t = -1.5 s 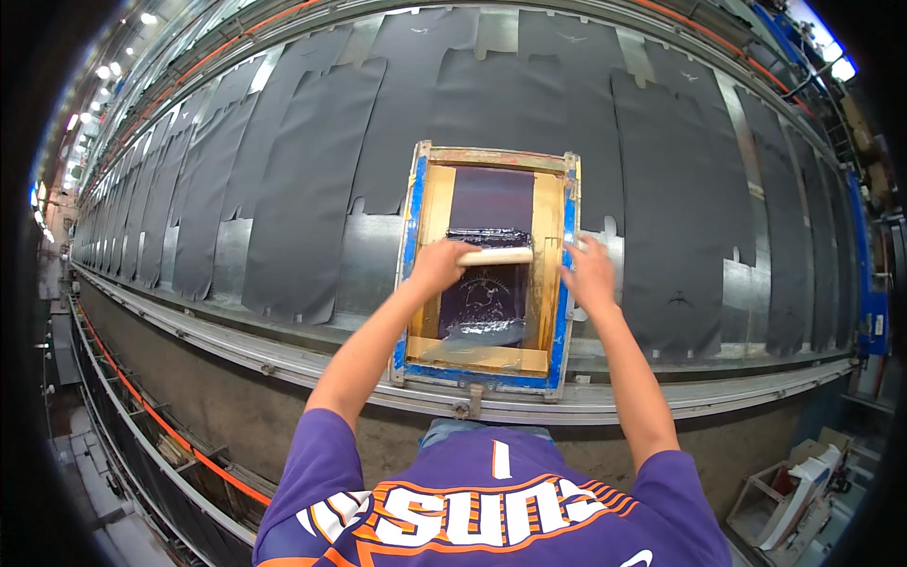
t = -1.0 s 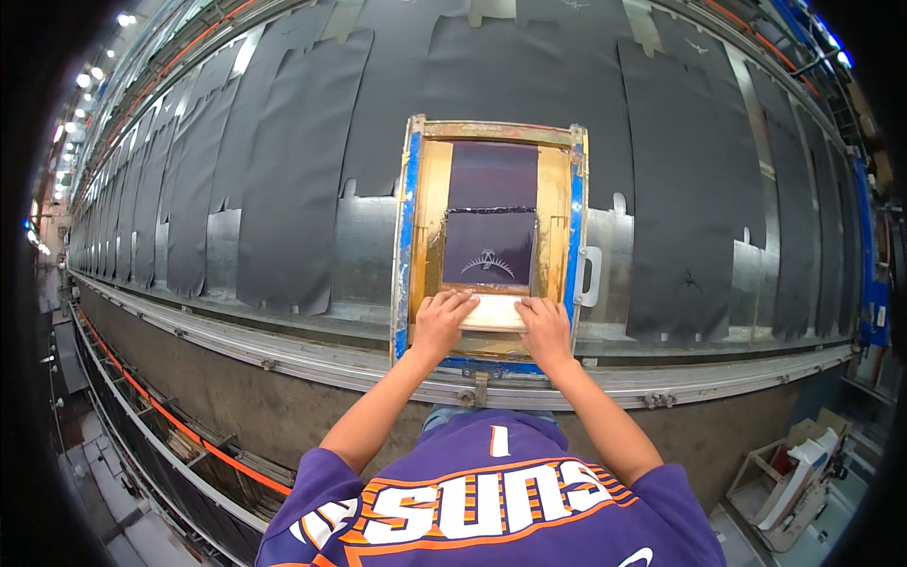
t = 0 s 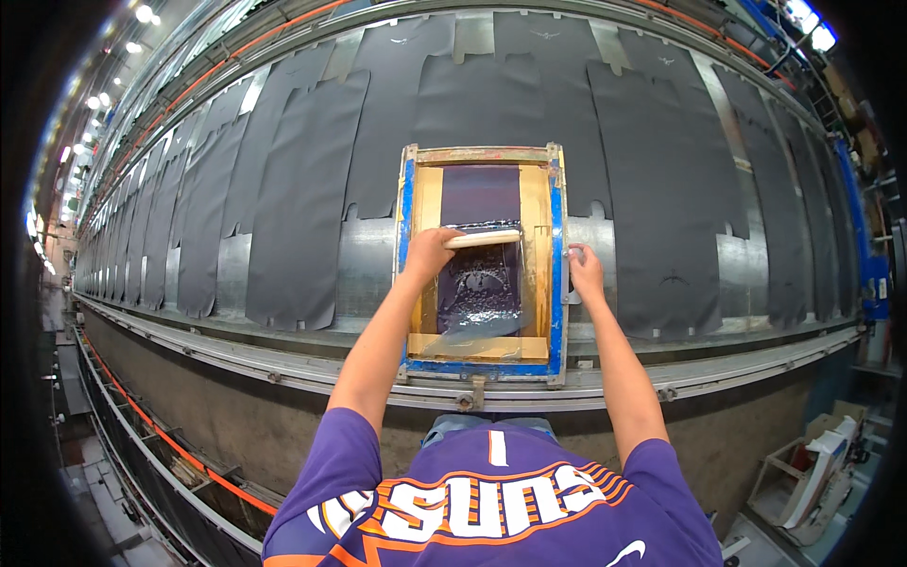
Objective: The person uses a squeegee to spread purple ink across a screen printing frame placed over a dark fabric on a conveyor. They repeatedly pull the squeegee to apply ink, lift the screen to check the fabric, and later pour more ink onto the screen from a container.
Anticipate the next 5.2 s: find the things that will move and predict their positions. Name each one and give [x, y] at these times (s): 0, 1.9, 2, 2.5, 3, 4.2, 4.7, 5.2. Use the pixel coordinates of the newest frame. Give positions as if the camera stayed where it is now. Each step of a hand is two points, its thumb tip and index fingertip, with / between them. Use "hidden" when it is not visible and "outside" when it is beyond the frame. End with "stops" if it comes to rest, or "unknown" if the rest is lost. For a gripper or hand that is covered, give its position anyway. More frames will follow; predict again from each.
wooden screen printing frame with blue tape: [480, 261] [322, 263] [321, 263] [321, 263] [323, 264] [315, 265] [320, 260] [286, 259]
wooden-handled squeegee: [482, 240] [322, 323] [311, 327] [305, 300] [318, 326] [316, 282] [312, 244] [291, 323]
left hand: [450, 252]/[460, 233] [298, 330]/[308, 318] [287, 326]/[300, 316] [288, 314]/[293, 301] [296, 330]/[308, 320] [293, 289]/[303, 279] [291, 261]/[298, 245] [273, 338]/[276, 319]
right hand: [570, 251]/[572, 247] [382, 248]/[386, 245] [381, 249]/[386, 246] [380, 248]/[384, 245] [382, 250]/[386, 246] [340, 294]/[334, 280] [382, 252]/[391, 248] [343, 233]/[350, 230]

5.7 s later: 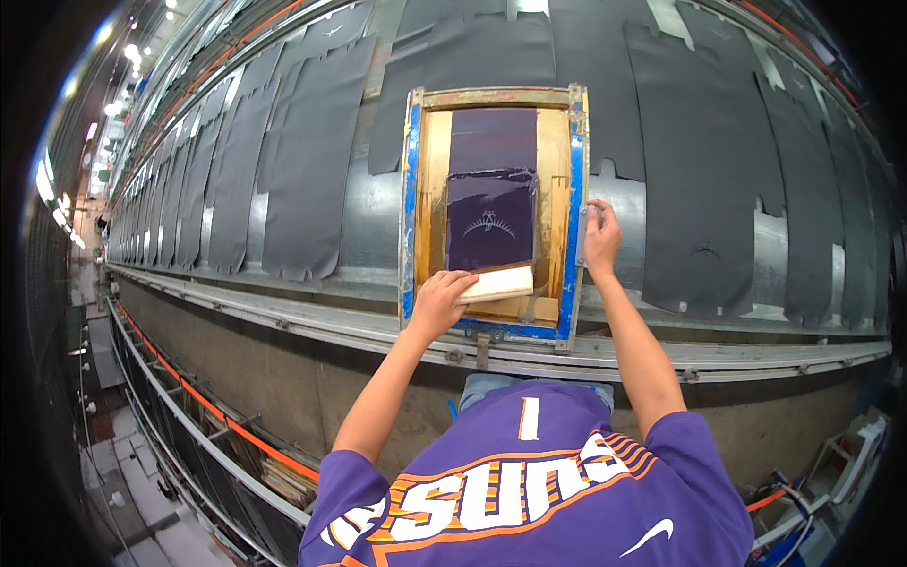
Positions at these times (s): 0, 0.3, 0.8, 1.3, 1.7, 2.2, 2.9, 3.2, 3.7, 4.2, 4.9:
wooden screen printing frame with blue tape: [493, 213] [487, 215] [484, 213] [484, 213] [484, 213] [484, 213] [389, 208] [333, 216] stops
wooden-handled squeegee: [493, 283] [475, 273] [481, 307] [486, 274] [492, 202] [485, 203] [396, 277] [331, 276] [324, 219] [322, 263] [323, 256]
left hand: [464, 301]/[478, 276] [441, 291]/[459, 269] [443, 302]/[467, 289] [452, 273]/[473, 260] [456, 212]/[475, 199] [451, 217]/[469, 200] [370, 299]/[380, 272] [312, 293]/[319, 271] [305, 231]/[313, 216] [305, 268]/[314, 257] [306, 259]/[316, 245]
right hand: [594, 206]/[590, 204] [585, 209]/[584, 206] [537, 247]/[548, 223] [523, 280]/[514, 266] [529, 217]/[521, 201] [576, 214]/[587, 204] [474, 188]/[479, 186] [393, 203]/[397, 199] [366, 207]/[367, 192] [342, 269]/[335, 258] [349, 258]/[360, 242]

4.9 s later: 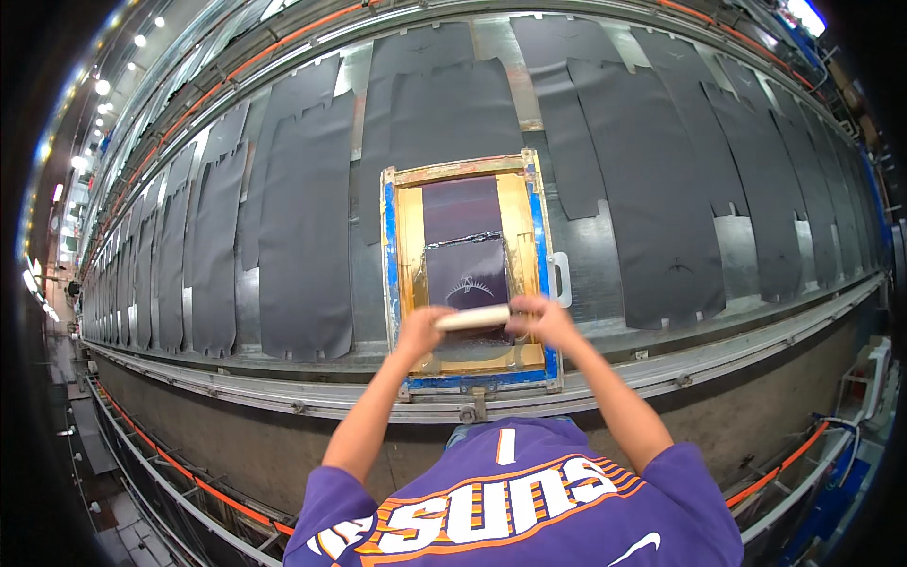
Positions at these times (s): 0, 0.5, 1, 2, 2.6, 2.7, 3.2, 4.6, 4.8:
wooden screen printing frame with blue tape: [468, 272] [468, 265] [329, 284] [316, 292] [316, 292] [316, 292] [327, 287] [232, 301] [230, 301]
wooden-handled squeegee: [472, 319] [472, 315] [337, 347] [322, 336] [322, 348] [320, 359] [316, 288] [216, 362] [223, 367]
left hand: [439, 326]/[454, 306] [438, 338]/[453, 314] [319, 365]/[321, 340] [302, 341]/[309, 327] [302, 351]/[310, 341] [302, 362]/[310, 350] [298, 309]/[305, 289] [218, 363]/[228, 365] [225, 363]/[236, 366]
right hand: [520, 316]/[524, 297] [555, 240]/[554, 237] [403, 264]/[407, 261] [348, 338]/[338, 325] [349, 352]/[339, 340] [344, 363]/[338, 348] [383, 264]/[389, 259] [254, 288]/[261, 284] [251, 288]/[259, 284]

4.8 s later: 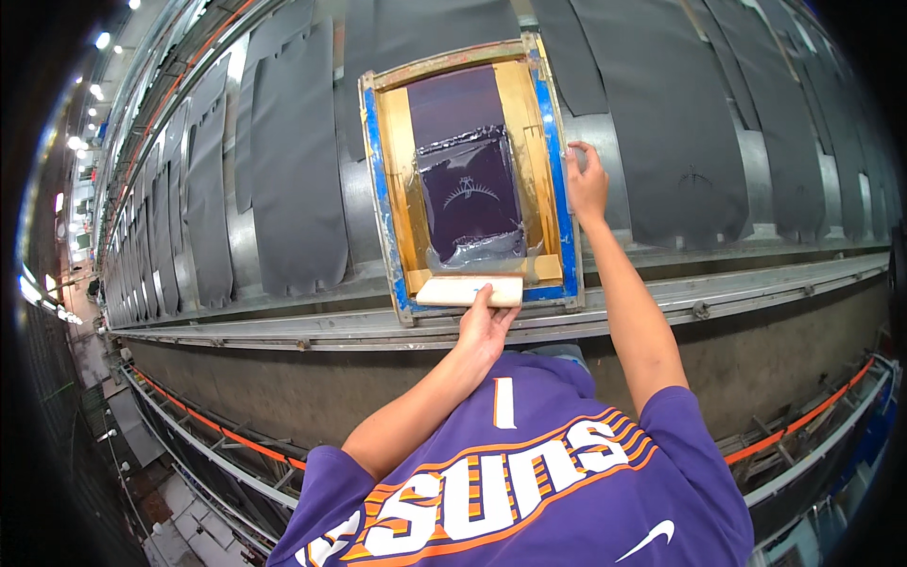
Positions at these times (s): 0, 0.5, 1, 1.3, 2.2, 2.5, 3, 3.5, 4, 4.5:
wooden screen printing frame with blue tape: [468, 179] [468, 177] [474, 183] [473, 182] [473, 182] [474, 182] [424, 185] [313, 221] stops
wooden-handled squeegee: [469, 291] [438, 194] [443, 200] [466, 146] [486, 246] [465, 159] [451, 276] [329, 292] [313, 194] [317, 225]
left hand: [488, 282]/[494, 284] [449, 197]/[454, 198] [423, 226]/[421, 215] [438, 165]/[447, 150] [450, 256]/[464, 239] [435, 184]/[440, 162] [422, 301]/[427, 275] [310, 304]/[312, 285] [299, 211]/[303, 197] [296, 236]/[302, 221]
right hand: [570, 150]/[572, 146] [573, 150]/[574, 145] [573, 161]/[576, 149] [503, 152]/[497, 134] [526, 248]/[517, 228] [573, 150]/[578, 145] [523, 132]/[525, 132] [379, 189]/[381, 184] [338, 193]/[332, 177] [347, 221]/[335, 211]

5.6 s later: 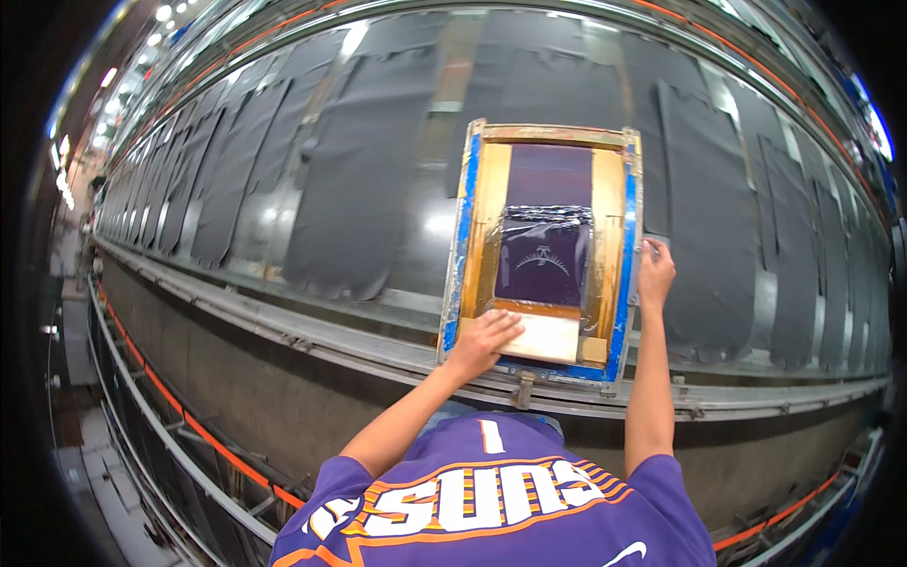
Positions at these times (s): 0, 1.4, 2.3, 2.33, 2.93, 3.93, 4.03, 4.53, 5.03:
wooden screen printing frame with blue tape: [544, 252] [364, 225] [361, 222] [362, 221] [223, 246] [235, 297] [231, 298] [230, 304] [237, 297]
wooden-handled squeegee: [537, 333] [371, 212] [310, 228] [310, 229] [177, 268] [185, 319] [183, 319] [184, 329] [189, 320]
left hand: [494, 340]/[520, 321] [346, 216]/[359, 206] [300, 234]/[303, 233] [299, 233]/[305, 235] [164, 269]/[179, 272] [173, 324]/[186, 324] [173, 324]/[187, 323] [173, 333]/[184, 332] [178, 326]/[191, 325]
right hand: [644, 240]/[644, 239] [397, 222]/[397, 204] [453, 218]/[457, 219] [453, 218]/[457, 220] [236, 286]/[241, 268] [389, 306]/[403, 289] [380, 280]/[388, 268] [350, 203]/[353, 195] [388, 207]/[392, 208]

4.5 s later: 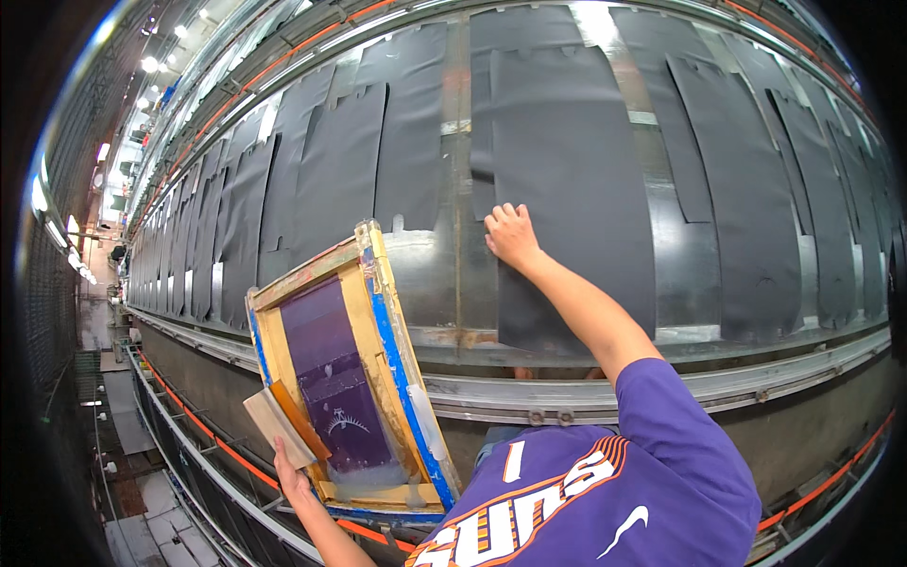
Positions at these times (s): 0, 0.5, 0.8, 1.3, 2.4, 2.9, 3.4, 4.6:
wooden screen printing frame with blue tape: [340, 383] [347, 371] [353, 360] [345, 363] [372, 328] [564, 244] [580, 269] [593, 284]
wooden-handled squeegee: [285, 427] [289, 414] [287, 396] [284, 399] [293, 334] [463, 233] [497, 274] [592, 260]
left hand: [274, 437]/[285, 428] [277, 425]/[291, 418] [274, 407]/[287, 400] [272, 409]/[287, 402] [278, 342]/[292, 339] [446, 245]/[456, 244] [486, 284]/[492, 283] [559, 274]/[565, 255]
right hand: [489, 236]/[492, 226] [544, 235]/[550, 236] [542, 244]/[549, 246] [544, 226]/[566, 195] [446, 409]/[454, 357] [674, 233]/[672, 218] [685, 254]/[680, 243] [622, 255]/[621, 227]

